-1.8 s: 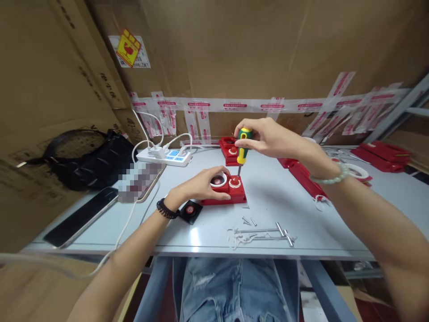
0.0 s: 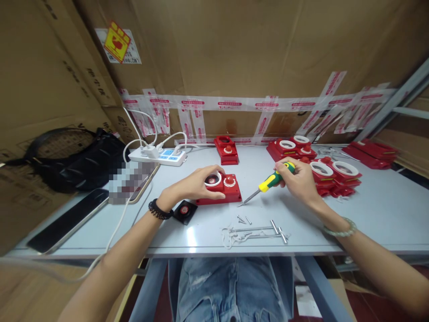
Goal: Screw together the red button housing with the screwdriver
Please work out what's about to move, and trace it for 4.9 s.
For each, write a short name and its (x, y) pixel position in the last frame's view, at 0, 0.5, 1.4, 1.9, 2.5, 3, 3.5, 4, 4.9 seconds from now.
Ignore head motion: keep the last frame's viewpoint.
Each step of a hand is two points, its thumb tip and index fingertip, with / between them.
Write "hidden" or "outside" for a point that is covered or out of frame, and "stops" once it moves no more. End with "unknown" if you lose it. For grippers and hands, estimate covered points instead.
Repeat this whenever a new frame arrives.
green and yellow screwdriver: (268, 183) (267, 164) (265, 166) (259, 166) (243, 162) (241, 162) (242, 164) (237, 164) (237, 165)
small silver screw: (239, 205) (236, 185) (236, 187) (237, 189) hidden hidden hidden hidden hidden
right hand: (275, 163)/(276, 170) (279, 140)/(279, 148) (276, 142)/(276, 150) (264, 142)/(266, 150) (231, 135)/(241, 146) (228, 138)/(247, 143) (237, 142)/(235, 145) (232, 139)/(225, 137) (229, 148)/(222, 142)

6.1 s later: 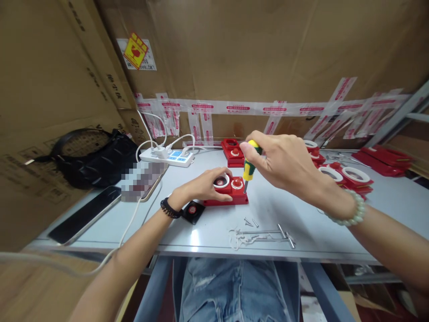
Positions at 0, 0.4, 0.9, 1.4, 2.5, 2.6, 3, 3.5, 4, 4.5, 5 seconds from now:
green and yellow screwdriver: (249, 167) (252, 169) (250, 169) (251, 171) (254, 169) (254, 169) (260, 168) (260, 163) (283, 149) (325, 157) (256, 235)
red button housing: (229, 190) (228, 189) (229, 190) (228, 190) (228, 190) (228, 190) (229, 190) (228, 187) (228, 168) (222, 159) (222, 167)
left hand: (232, 200)/(232, 178) (232, 200)/(233, 179) (231, 200)/(233, 178) (231, 200)/(232, 179) (231, 200)/(233, 179) (232, 200)/(233, 179) (233, 199)/(234, 179) (219, 201)/(223, 166) (223, 178)/(216, 148) (221, 174)/(210, 145) (221, 178)/(216, 149)
right hand: (243, 144)/(247, 146) (241, 148)/(255, 150) (240, 149)/(248, 143) (241, 149)/(257, 150) (244, 143)/(262, 150) (246, 138)/(262, 152) (258, 145)/(277, 154) (254, 146)/(269, 151) (292, 124)/(296, 135) (291, 157)/(302, 153) (258, 239)/(259, 243)

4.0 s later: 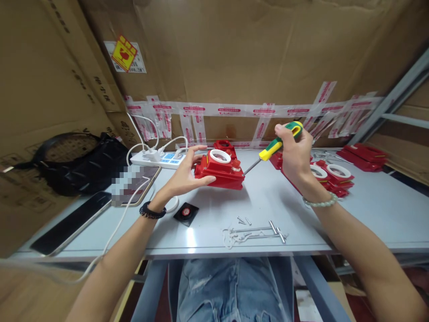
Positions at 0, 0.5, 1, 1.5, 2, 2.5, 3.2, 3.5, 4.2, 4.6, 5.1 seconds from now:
green and yellow screwdriver: (271, 149) (306, 156) (248, 232) (242, 231) (245, 228) (251, 213) (323, 138) (280, 158) (267, 172) (262, 175) (259, 180)
red button housing: (221, 169) (215, 161) (214, 168) (215, 169) (214, 169) (214, 169) (215, 169) (215, 168) (218, 170) (222, 182) (224, 186)
small metal hammer with white string: (257, 229) (257, 229) hidden hidden hidden hidden (275, 207) (264, 209) stops
left hand: (215, 179)/(208, 150) (214, 175)/(202, 147) (214, 179)/(208, 151) (215, 182)/(209, 152) (215, 182)/(209, 152) (215, 181)/(208, 152) (215, 181)/(210, 152) (217, 177)/(212, 153) (226, 184)/(218, 152) (232, 197)/(235, 163) (234, 200)/(238, 170)
right hand: (278, 126)/(282, 136) (276, 157)/(285, 153) (250, 236)/(251, 240) (243, 235)/(243, 235) (240, 233)/(248, 237) (246, 219)/(251, 224) (290, 126)/(296, 135) (253, 150)/(261, 152) (247, 161)/(247, 159) (244, 163)/(244, 159) (237, 172)/(239, 167)

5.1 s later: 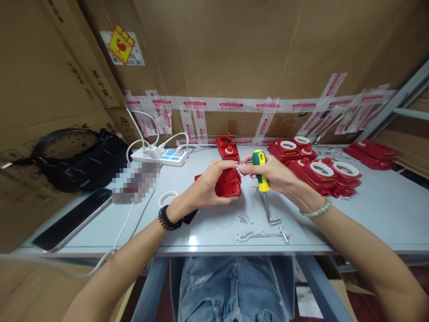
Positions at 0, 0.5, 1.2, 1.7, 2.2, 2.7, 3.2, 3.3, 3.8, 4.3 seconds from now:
green and yellow screwdriver: (262, 178) (260, 177) (261, 178) (258, 178) (288, 156) (279, 151) (278, 151) (278, 151) (278, 152) (272, 149)
left hand: (236, 198)/(240, 167) (237, 200)/(240, 168) (239, 202)/(242, 171) (238, 199)/(243, 172) (236, 201)/(239, 174) (235, 199)/(238, 175) (235, 199)/(238, 175) (235, 200)/(238, 175) (235, 201)/(238, 176) (232, 198)/(229, 169)
right hand: (239, 170)/(241, 164) (239, 166)/(242, 162) (240, 170)/(242, 161) (238, 168)/(241, 163) (286, 126)/(284, 134) (294, 127)/(295, 138) (292, 127)/(294, 139) (293, 127)/(294, 139) (290, 131)/(304, 124) (297, 131)/(286, 133)

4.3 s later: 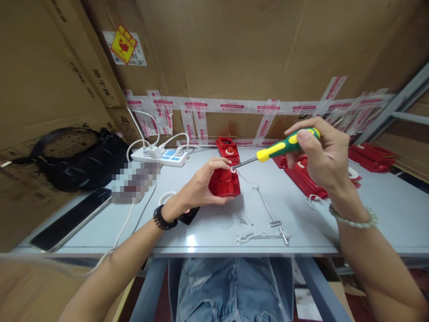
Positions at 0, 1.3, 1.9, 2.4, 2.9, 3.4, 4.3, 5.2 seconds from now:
left hand: (232, 199)/(230, 170) (230, 196)/(229, 169) (230, 196)/(229, 169) (229, 195)/(229, 168) (227, 193)/(227, 167) (226, 192)/(226, 166) (224, 188)/(225, 164) (226, 191)/(226, 166)
right hand: (298, 133)/(287, 135) (292, 140)/(286, 131) (290, 135)/(295, 147) (288, 133)/(296, 151) (281, 141)/(289, 147) (284, 140)/(288, 147) (279, 152)/(290, 142) (294, 137)/(294, 147)

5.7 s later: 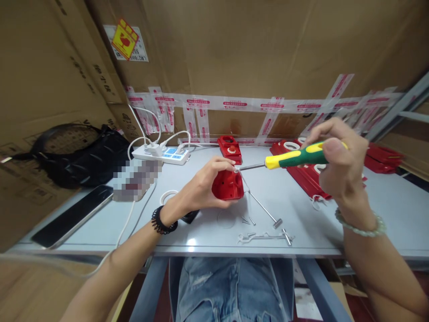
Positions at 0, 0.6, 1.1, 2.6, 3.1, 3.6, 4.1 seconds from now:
green and yellow screwdriver: (286, 160) (274, 154) (269, 156) (272, 148) (269, 149) (269, 147) (270, 153)
red button housing: (227, 184) (222, 178) (217, 171) (223, 177) stops
small metal hammer with white string: (265, 209) (264, 210) (260, 217) stops
left hand: (235, 201)/(236, 170) (228, 191)/(229, 163) (226, 184)/(223, 156) (230, 189)/(231, 163) stops
right hand: (318, 137)/(314, 144) (292, 152)/(300, 138) (286, 139)/(292, 156) (295, 132)/(295, 140) (282, 135)/(297, 152) (290, 136)/(289, 129) (292, 130)/(298, 160)

